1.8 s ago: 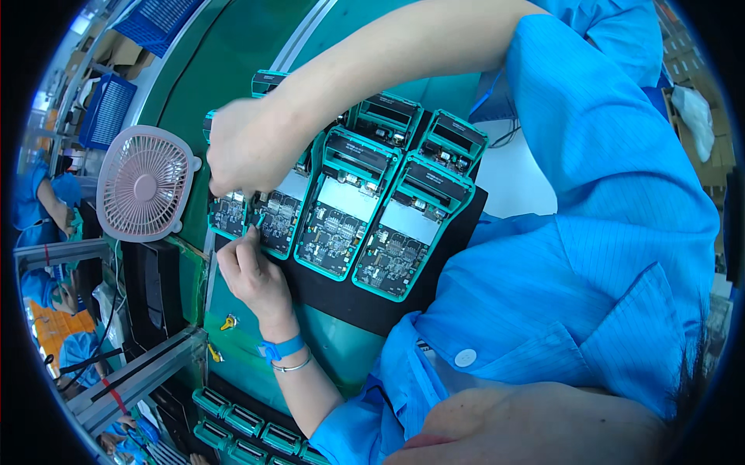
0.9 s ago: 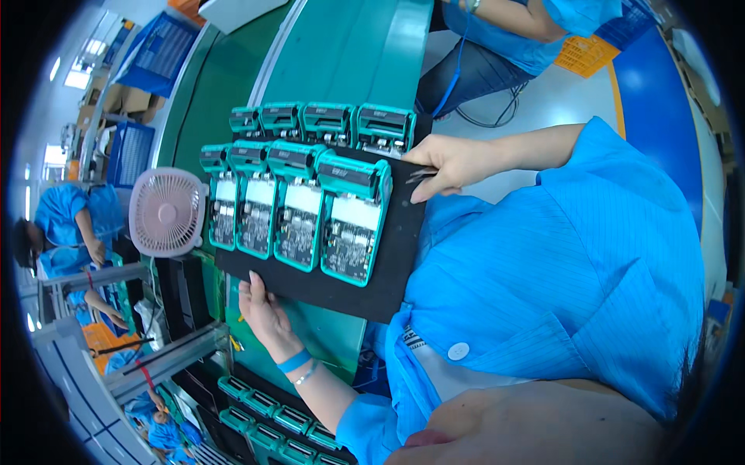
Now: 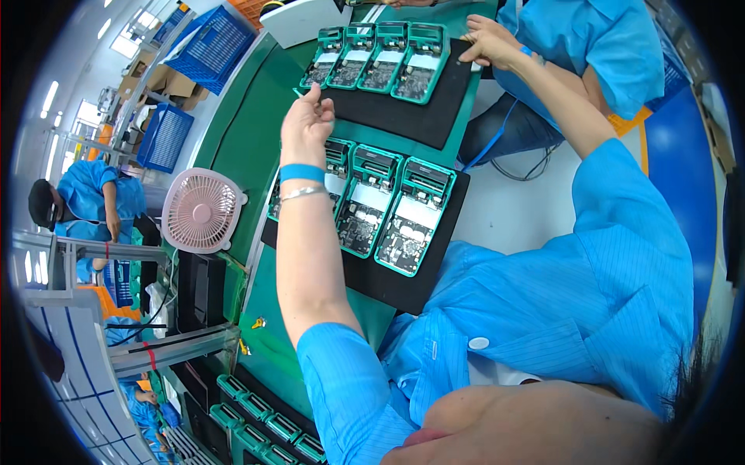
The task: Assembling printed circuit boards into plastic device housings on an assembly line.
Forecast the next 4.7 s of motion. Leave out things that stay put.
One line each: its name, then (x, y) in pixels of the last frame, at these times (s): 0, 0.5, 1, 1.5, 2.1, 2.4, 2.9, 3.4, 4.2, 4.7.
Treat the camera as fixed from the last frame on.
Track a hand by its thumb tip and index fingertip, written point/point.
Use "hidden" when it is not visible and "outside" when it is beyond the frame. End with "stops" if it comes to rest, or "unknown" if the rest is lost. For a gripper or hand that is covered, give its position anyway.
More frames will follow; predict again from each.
black foam tray with four teal housings: (382, 77) (349, 95) (349, 95) (349, 95) hidden hidden hidden hidden hidden hidden
metal tweezers: (464, 49) (337, 99) (268, 201) (273, 206) stops
small teal plastic pry tool: (299, 93) (259, 223) (268, 217) (272, 218) stops
left hand: (302, 93)/(302, 104) (254, 230)/(251, 224) (264, 227)/(263, 224) (269, 228)/(267, 225) stops
right hand: (454, 40)/(449, 37) (345, 100)/(353, 90) (269, 194)/(271, 180) (275, 199)/(274, 185) stops

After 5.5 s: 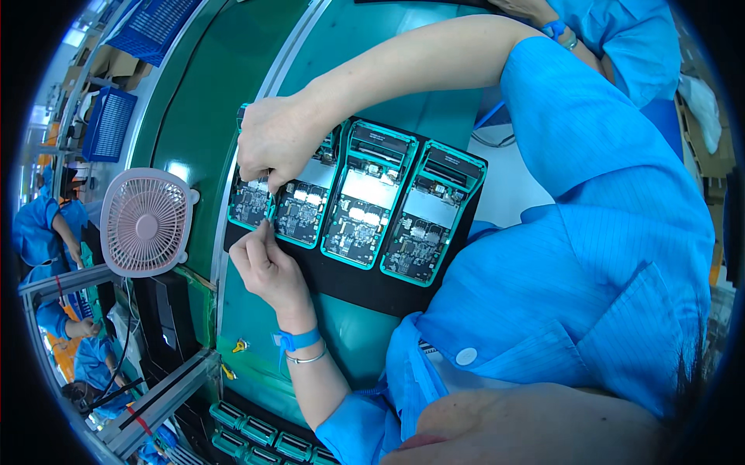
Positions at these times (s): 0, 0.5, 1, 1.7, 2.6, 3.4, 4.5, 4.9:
metal tweezers: (270, 192) (276, 196) (278, 196) (278, 195) (324, 206) (324, 208) stops
small teal plastic pry tool: (269, 215) (278, 213) (279, 213) (280, 209) (321, 226) (321, 227) (328, 230) (330, 228)
left hand: (268, 230)/(265, 225) (274, 232)/(272, 219) (274, 232)/(273, 220) (273, 232)/(275, 216) (316, 243)/(316, 237) (314, 246)/(313, 237) (320, 253)/(320, 237) (318, 250)/(323, 235)
right hand: (278, 192)/(274, 170) (285, 190)/(277, 171) (285, 189)/(276, 173) (286, 191)/(275, 178) (334, 203)/(333, 180) (331, 205)/(330, 179) (337, 211)/(327, 192) (338, 209)/(324, 192)

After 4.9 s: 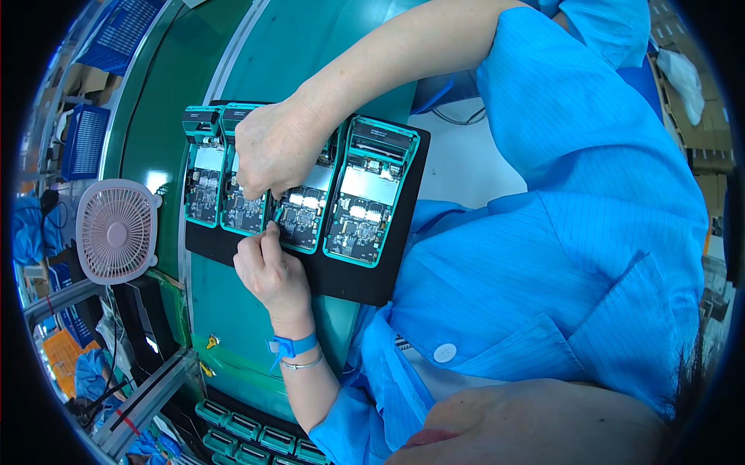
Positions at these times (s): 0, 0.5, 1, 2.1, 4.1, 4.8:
black foam tray with four teal housings: (299, 202) (299, 202) (299, 202) (299, 202) (326, 114) (276, 59)
metal tweezers: (271, 201) (309, 192) (328, 214) (324, 222) hidden (213, 193)
small teal plastic pry tool: (278, 216) (306, 237) (328, 230) (330, 228) (314, 194) outside
left hand: (269, 239)/(272, 224) (301, 254)/(298, 242) (319, 255)/(320, 237) (321, 253)/(323, 235) (326, 217)/(295, 198) outside
right hand: (282, 196)/(269, 181) (317, 200)/(309, 174) (336, 207)/(330, 181) (339, 207)/(330, 198) (322, 17)/(325, 19) (192, 186)/(212, 180)

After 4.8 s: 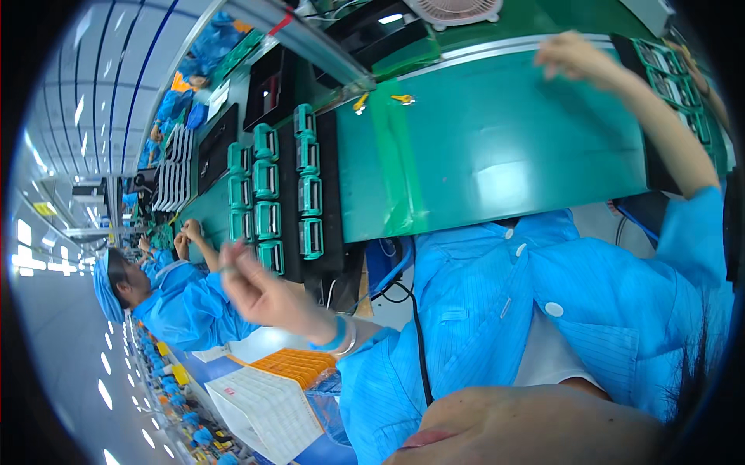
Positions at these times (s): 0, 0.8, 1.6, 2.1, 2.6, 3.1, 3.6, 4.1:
stack of three black foam trays with teal housings: (277, 198) (292, 197) (285, 194) (368, 193) (427, 171) stops
metal tweezers: (544, 67) (342, 159) (345, 136) (522, 107) (434, 81) (354, 70) (360, 86) (362, 89)
small teal plastic pry tool: (226, 269) hidden (237, 209) (282, 192) (337, 166) (358, 90) (359, 96) (361, 96)
left hand: (245, 252)/(233, 240) (244, 224)/(247, 222) (250, 214)/(253, 211) (298, 199)/(297, 202) (340, 173)/(341, 165) (348, 95)/(349, 88) (350, 101)/(349, 97) (352, 101)/(350, 98)
right hand: (546, 48)/(550, 63) (336, 181)/(349, 170) (339, 166)/(346, 158) (494, 134)/(499, 135) (595, 103)/(605, 106) (361, 68)/(370, 57) (368, 78)/(372, 67) (371, 80)/(373, 71)

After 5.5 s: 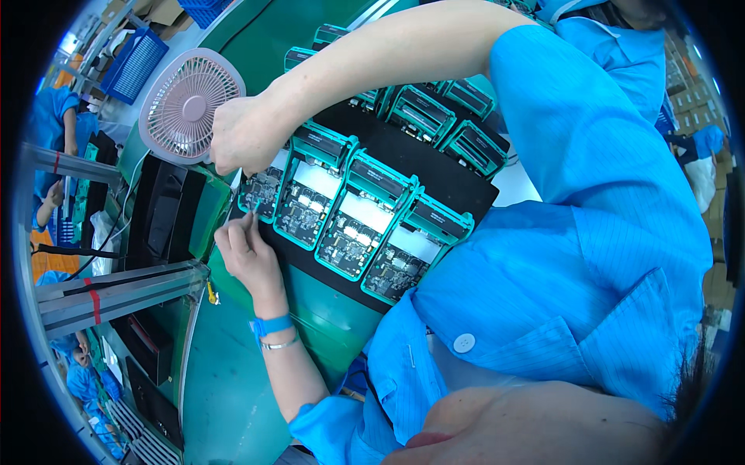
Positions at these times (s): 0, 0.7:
metal tweezers: (244, 180) (280, 196)
small teal plastic pry tool: (256, 207) (280, 208)
left hand: (252, 218)/(249, 218) (275, 225)/(273, 223)
right hand: (254, 167)/(242, 161) (289, 183)/(281, 169)

